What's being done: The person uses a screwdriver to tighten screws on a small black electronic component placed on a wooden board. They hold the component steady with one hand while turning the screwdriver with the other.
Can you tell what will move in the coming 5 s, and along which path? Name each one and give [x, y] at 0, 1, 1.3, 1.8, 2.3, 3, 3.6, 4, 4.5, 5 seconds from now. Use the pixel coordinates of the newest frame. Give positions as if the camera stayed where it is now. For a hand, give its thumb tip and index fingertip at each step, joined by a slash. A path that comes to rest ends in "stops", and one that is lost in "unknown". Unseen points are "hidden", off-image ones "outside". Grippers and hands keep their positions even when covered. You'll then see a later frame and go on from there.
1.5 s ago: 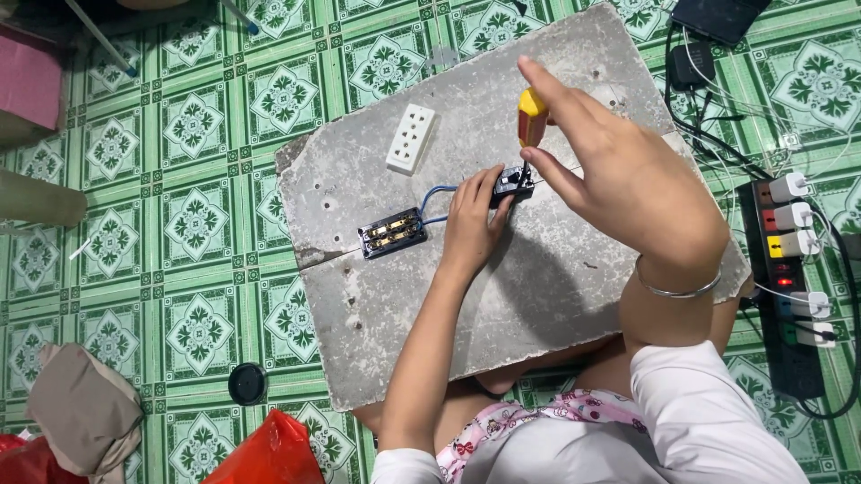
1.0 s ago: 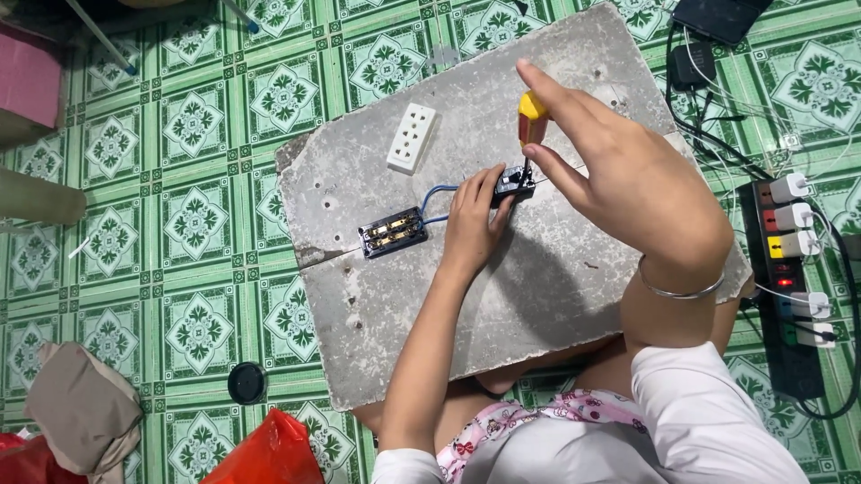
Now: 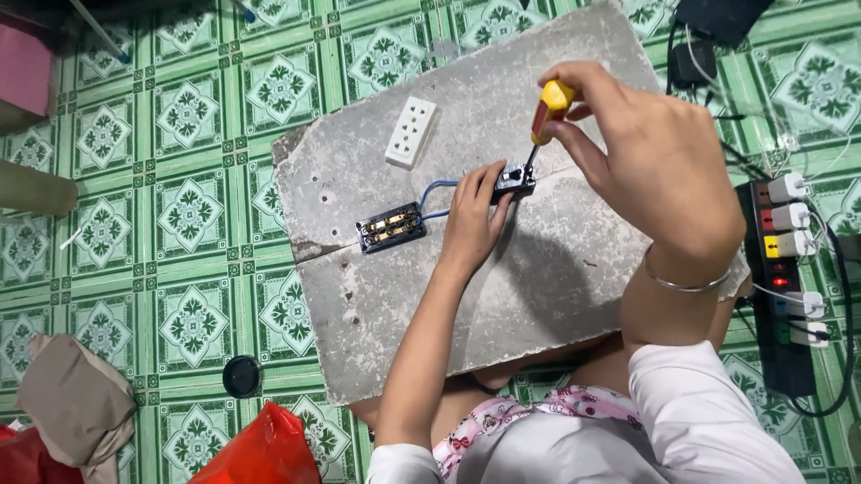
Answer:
yellow and red screwdriver: [548, 118] [576, 115] [572, 119] [566, 120] [559, 114] [541, 121] [555, 125] [562, 121] [560, 126] [558, 118]
right hand: [549, 119]/[559, 66] [593, 129]/[585, 62] [552, 91]/[567, 70] [567, 108]/[548, 74] [570, 119]/[554, 62] [518, 130]/[541, 89] [534, 138]/[556, 90] [561, 117]/[561, 71] [564, 133]/[546, 90] [532, 118]/[545, 72]

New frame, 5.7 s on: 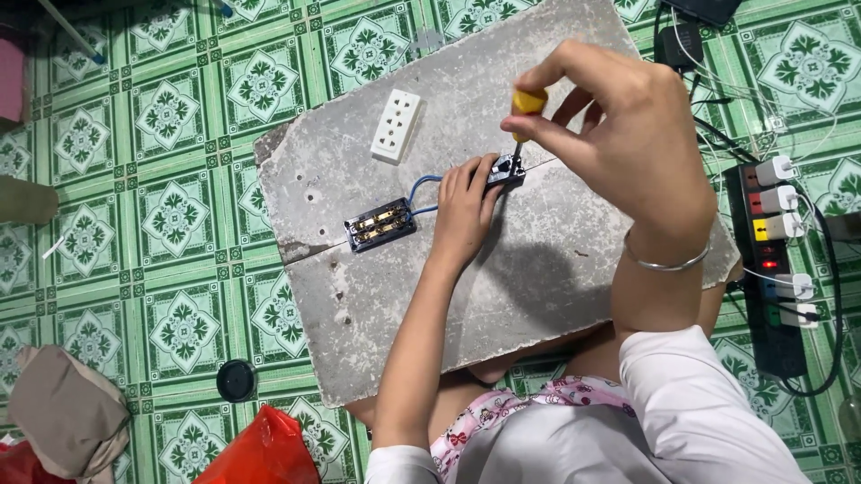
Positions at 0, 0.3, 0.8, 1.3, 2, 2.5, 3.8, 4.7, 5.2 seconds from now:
yellow and red screwdriver: [525, 114] [534, 96] [533, 96] [527, 100] [544, 98] [544, 97] [530, 98] [540, 98] [538, 97]
right hand: [502, 123]/[526, 92] [519, 93]/[518, 54] [530, 81]/[514, 38] [514, 99]/[519, 35] [540, 89]/[535, 43] [534, 87]/[534, 37] [514, 105]/[512, 59] [522, 91]/[519, 51] [515, 97]/[510, 62]

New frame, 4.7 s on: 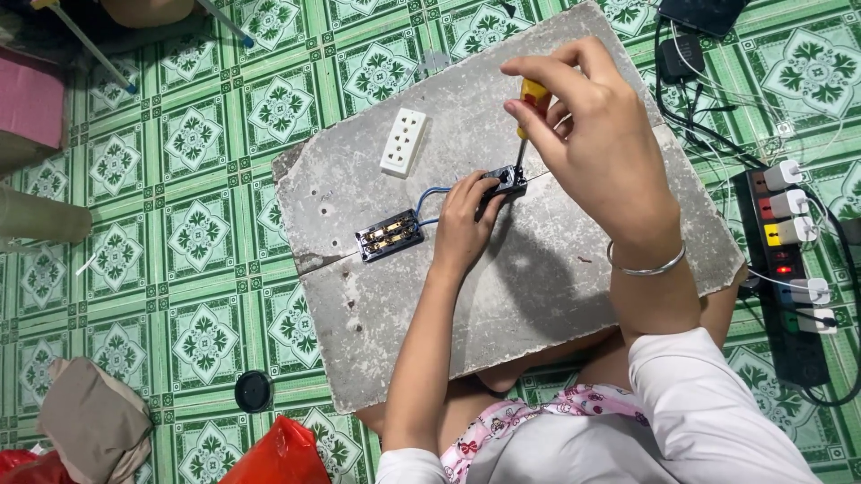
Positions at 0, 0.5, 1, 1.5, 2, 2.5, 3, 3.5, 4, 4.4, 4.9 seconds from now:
right hand: [512, 107]/[506, 71] [505, 113]/[499, 81] [515, 111]/[516, 66] [512, 116]/[513, 70] [515, 117]/[514, 72] [506, 130]/[507, 85] [516, 124]/[513, 80] [513, 121]/[512, 81] [512, 125]/[509, 83] [517, 114]/[499, 65] [519, 128]/[509, 75]

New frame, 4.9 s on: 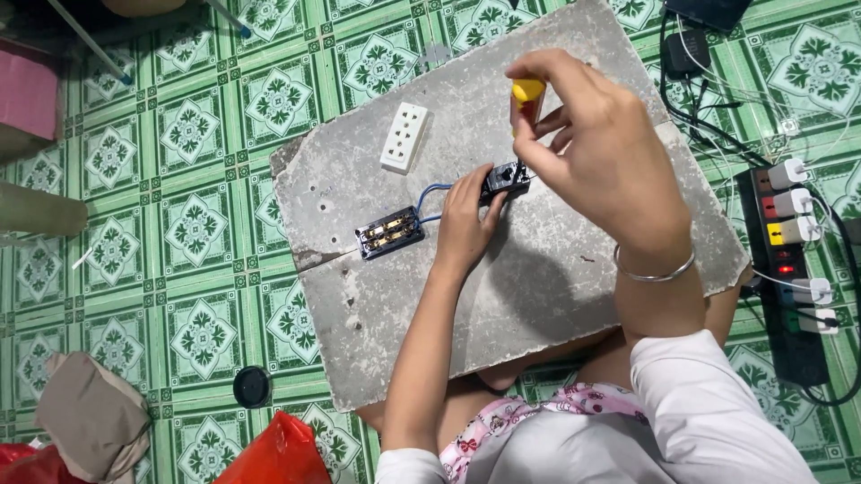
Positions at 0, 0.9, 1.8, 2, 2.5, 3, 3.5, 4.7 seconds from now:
right hand: [522, 124]/[513, 69] [527, 103]/[527, 28] [505, 101]/[503, 75] [522, 107]/[511, 53] [507, 101]/[503, 62] [541, 99]/[531, 61] [501, 125]/[513, 109] [515, 101]/outside

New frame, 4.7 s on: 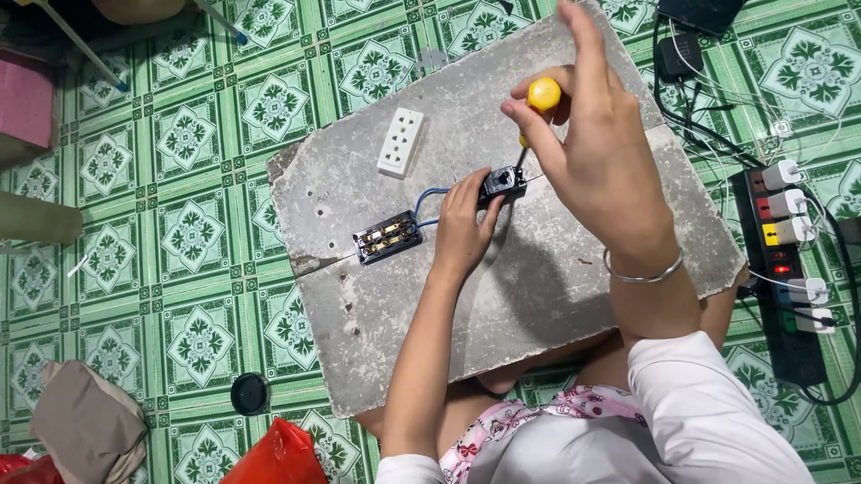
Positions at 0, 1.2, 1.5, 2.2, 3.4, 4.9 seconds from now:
right hand: [511, 103]/[559, 0] [516, 109]/[521, 101] [504, 120]/[513, 90] [504, 122]/[503, 77] [510, 121]/[515, 38] [499, 104]/[497, 60]

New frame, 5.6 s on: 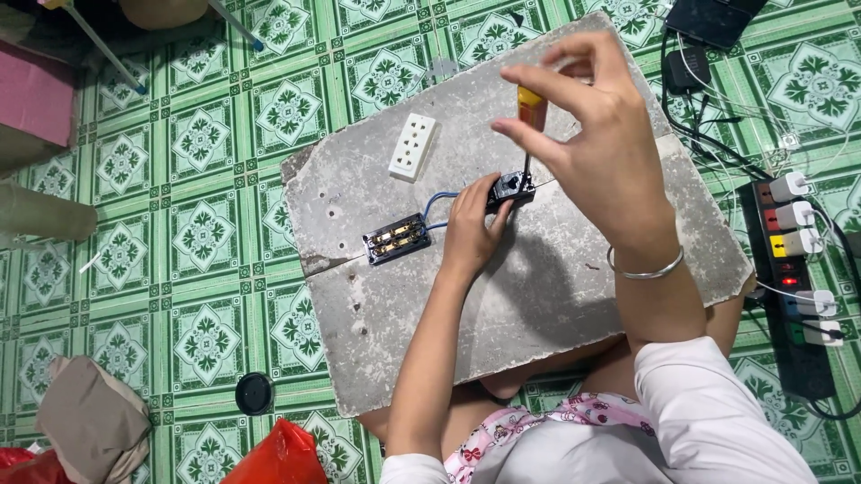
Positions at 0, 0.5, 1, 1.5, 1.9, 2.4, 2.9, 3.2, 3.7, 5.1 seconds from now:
left hand: [511, 206]/[496, 174] [509, 204]/[496, 174] [510, 205]/[496, 174] [509, 205]/[497, 174] [510, 205]/[496, 174] [510, 204]/[495, 172] [512, 205]/[493, 167] [419, 332]/[393, 303] [398, 423]/[369, 434] [517, 193]/[514, 172]
right hand: [497, 122]/[503, 80] [515, 111]/[517, 69] [515, 128]/[511, 89] [515, 134]/[534, 55] [531, 123]/[513, 81] [505, 118]/[503, 64] [503, 114]/[508, 88] [547, 100]/[535, 55] [523, 121]/[506, 79] [525, 121]/[516, 85]

